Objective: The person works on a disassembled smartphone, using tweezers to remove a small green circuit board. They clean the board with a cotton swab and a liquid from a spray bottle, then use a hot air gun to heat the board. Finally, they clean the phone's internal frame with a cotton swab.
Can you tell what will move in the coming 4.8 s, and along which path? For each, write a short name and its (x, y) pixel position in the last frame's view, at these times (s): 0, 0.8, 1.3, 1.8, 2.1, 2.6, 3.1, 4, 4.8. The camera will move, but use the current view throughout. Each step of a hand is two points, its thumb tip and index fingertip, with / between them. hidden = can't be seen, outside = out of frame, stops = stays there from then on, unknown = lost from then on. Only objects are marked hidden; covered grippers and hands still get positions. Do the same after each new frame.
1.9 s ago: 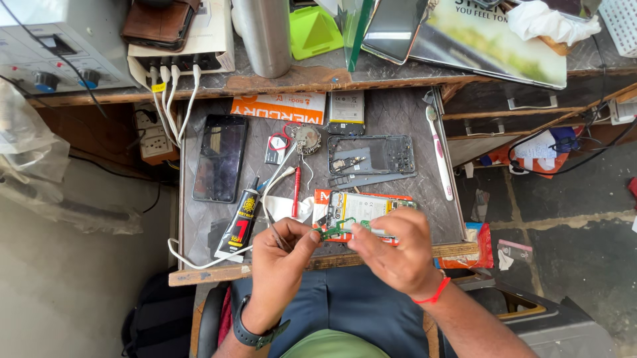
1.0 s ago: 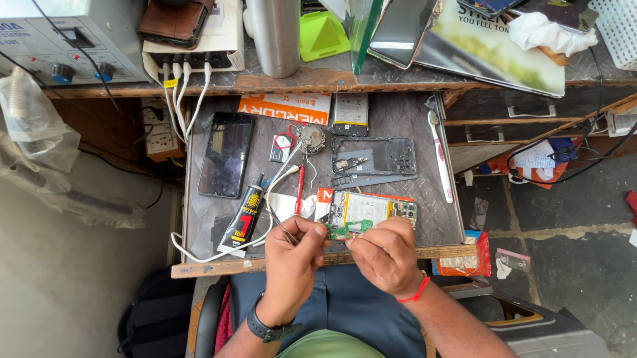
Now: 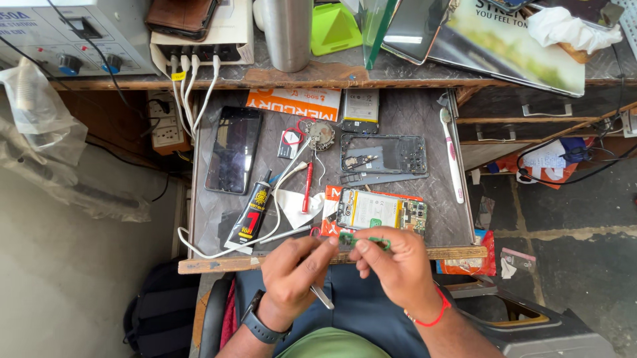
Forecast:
small green circuit board: (362, 242) (362, 248) (367, 237) (363, 224) (348, 261) (397, 208) (412, 210) (352, 236) hidden
metal tweezers: (320, 293) (326, 283) (330, 278) (335, 264) (291, 229) stops
white and pink toothbrush: (452, 155) (452, 155) (452, 155) (452, 155) (452, 155) (452, 155) (452, 155) (476, 170) hidden
left hand: (326, 252)/(335, 236) (339, 250)/(343, 237) (335, 244)/(346, 227) (329, 244)/(343, 235) (323, 235)/(323, 232) (300, 222)/(293, 207) (240, 195)/(224, 205) (353, 245)/(350, 243) unknown
right hand: (362, 244)/(354, 238) (357, 250)/(353, 240) (360, 237)/(349, 232) (369, 223)/(360, 220) (355, 264)/(347, 260) (402, 219)/(404, 204) (415, 213)/(409, 205) (458, 178)/(475, 158) (480, 204)/(481, 198)

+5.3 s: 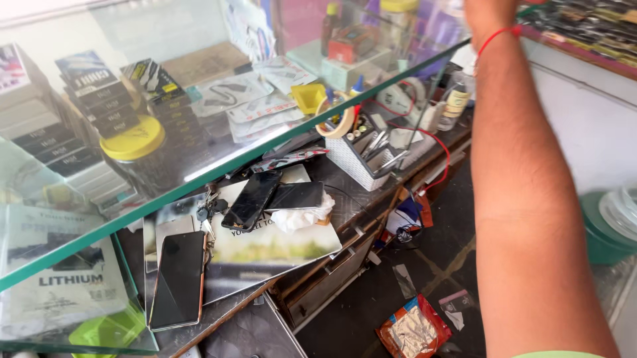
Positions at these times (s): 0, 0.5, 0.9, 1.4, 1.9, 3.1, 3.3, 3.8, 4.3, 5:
small green circuit board: hidden outside outside outside outside outside (350, 312) (279, 219) stops
white and pink toothbrush: hidden outside outside outside outside outside outside (254, 264) (263, 265) (268, 261)
clear spray bottle: hidden (502, 111) (295, 252) (291, 225) (274, 254) stops

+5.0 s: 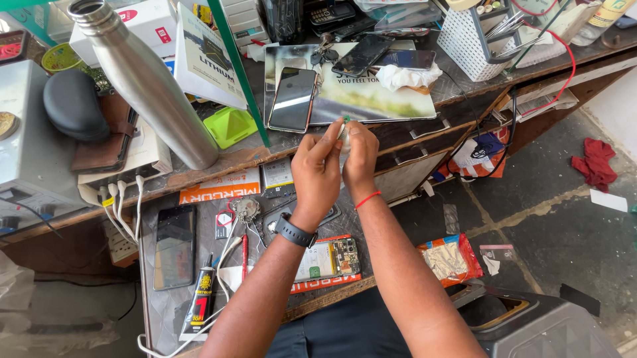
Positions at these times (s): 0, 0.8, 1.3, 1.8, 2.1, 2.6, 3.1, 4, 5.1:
small green circuit board: (346, 119) (360, 113) (326, 254) (300, 263) (304, 272) (304, 277) (301, 302) (315, 282) (318, 283)
white and pink toothbrush: (339, 134) (328, 142) (264, 311) (268, 304) (273, 305) (260, 307) (260, 301) (266, 300) (275, 320)
left hand: (338, 145)/(339, 119) (327, 150)/(325, 123) (289, 300)/(297, 281) (295, 310)/(307, 286) (297, 306)/(315, 286) (281, 307)/(297, 280) (291, 306)/(301, 284) (291, 302)/(304, 274) (296, 315)/(309, 288)
right hand: (355, 131)/(346, 142) (373, 120)/(348, 121) (340, 250)/(327, 227) (343, 262)/(305, 262) (328, 267)/(307, 258) (316, 272)/(299, 255) (317, 289)/(295, 262) (312, 290)/(306, 267) (320, 287)/(313, 262)

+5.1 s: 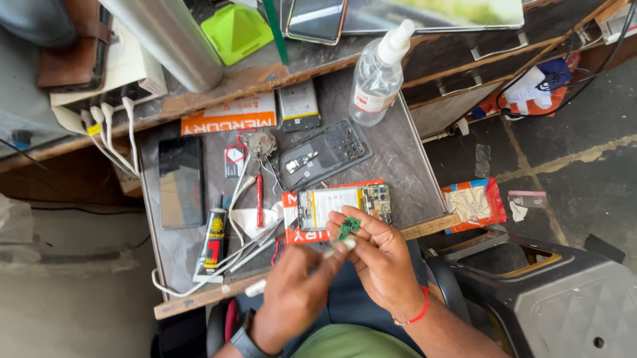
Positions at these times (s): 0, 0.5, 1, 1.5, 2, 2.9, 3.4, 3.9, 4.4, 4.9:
small green circuit board: (347, 230) (355, 221) (365, 236) (365, 228) (362, 246) (363, 245) (362, 231) (373, 230) (376, 231) (377, 237)
white and pink toothbrush: (301, 267) (295, 256) (319, 277) (317, 258) (314, 254) (302, 240) (325, 257) (320, 267) (318, 262) (331, 262)
left hand: (323, 262)/(340, 239) (329, 262)/(344, 238) (341, 278)/(356, 259) (342, 268)/(361, 239) (349, 262)/(365, 235) (340, 254)/(354, 229) (350, 259)/(366, 237) (348, 275)/(370, 252) (339, 273)/(363, 248) (350, 268)/(366, 244)
right hand: (350, 234)/(342, 206) (361, 224)/(356, 207) (385, 206)/(367, 217) (413, 203)/(340, 207) (413, 203)/(329, 204) (404, 201)/(333, 205) (416, 197)/(325, 204) (424, 189)/(340, 189) (405, 193)/(355, 188) (400, 206)/(364, 185)

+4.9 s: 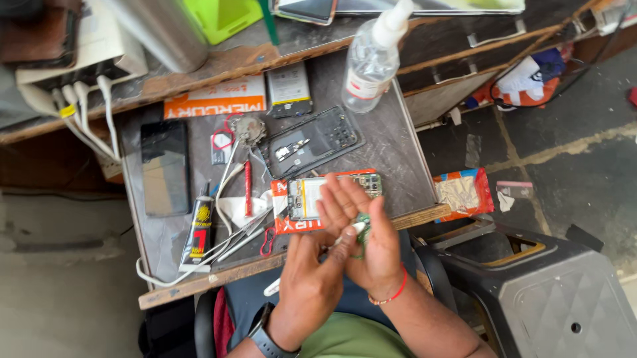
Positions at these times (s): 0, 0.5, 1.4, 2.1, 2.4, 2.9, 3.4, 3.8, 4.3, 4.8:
small green circuit board: (362, 231) (363, 232) (355, 235) (351, 240) (348, 252) (348, 244) (338, 240) (340, 234) (346, 246) (335, 229)
white and pink toothbrush: (317, 258) (314, 282) (318, 267) (280, 260) (284, 269) (286, 276) (263, 269) (223, 241) (292, 250) (302, 261)
left hand: (336, 263)/(351, 238) (332, 278)/(351, 259) (338, 258)/(343, 240) (298, 247)/(300, 258) (305, 254)/(306, 262) (300, 257)/(306, 264) (282, 255)/(279, 253) (233, 244)/(224, 209) (328, 244)/(338, 217) (332, 252)/(347, 228)
right hand: (385, 198)/(348, 178) (388, 196)/(352, 175) (376, 203)/(333, 183) (341, 240)/(324, 233) (318, 258)/(320, 256) (329, 246)/(327, 250) (319, 235)/(310, 240) (348, 197)/(316, 189) (365, 196)/(305, 186) (363, 188)/(296, 187)

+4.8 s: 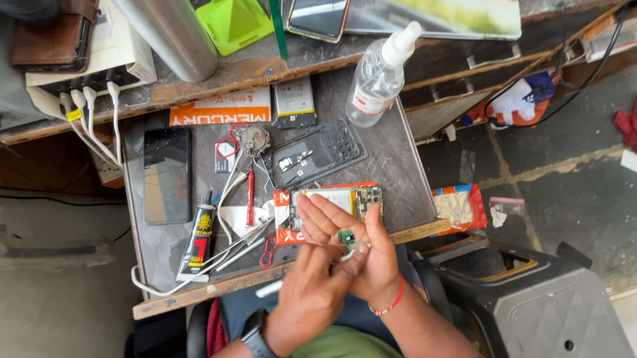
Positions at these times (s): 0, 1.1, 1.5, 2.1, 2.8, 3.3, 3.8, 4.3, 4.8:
small green circuit board: (347, 240) (350, 252) (358, 241) (363, 236) (365, 240) (366, 236) stops
white and pink toothbrush: (311, 271) (292, 254) (310, 279) (210, 210) (206, 234) stops
left hand: (342, 263)/(359, 239) (338, 265)/(353, 240) (340, 281)/(362, 256) (216, 208)/(222, 175) (38, 141)/outside outside outside outside outside
right hand: (377, 201)/(310, 197) (380, 205)/(321, 194) (388, 199)/(334, 181) (394, 200)/(353, 175) (392, 205)/(351, 183) (396, 203)/(353, 179) stops

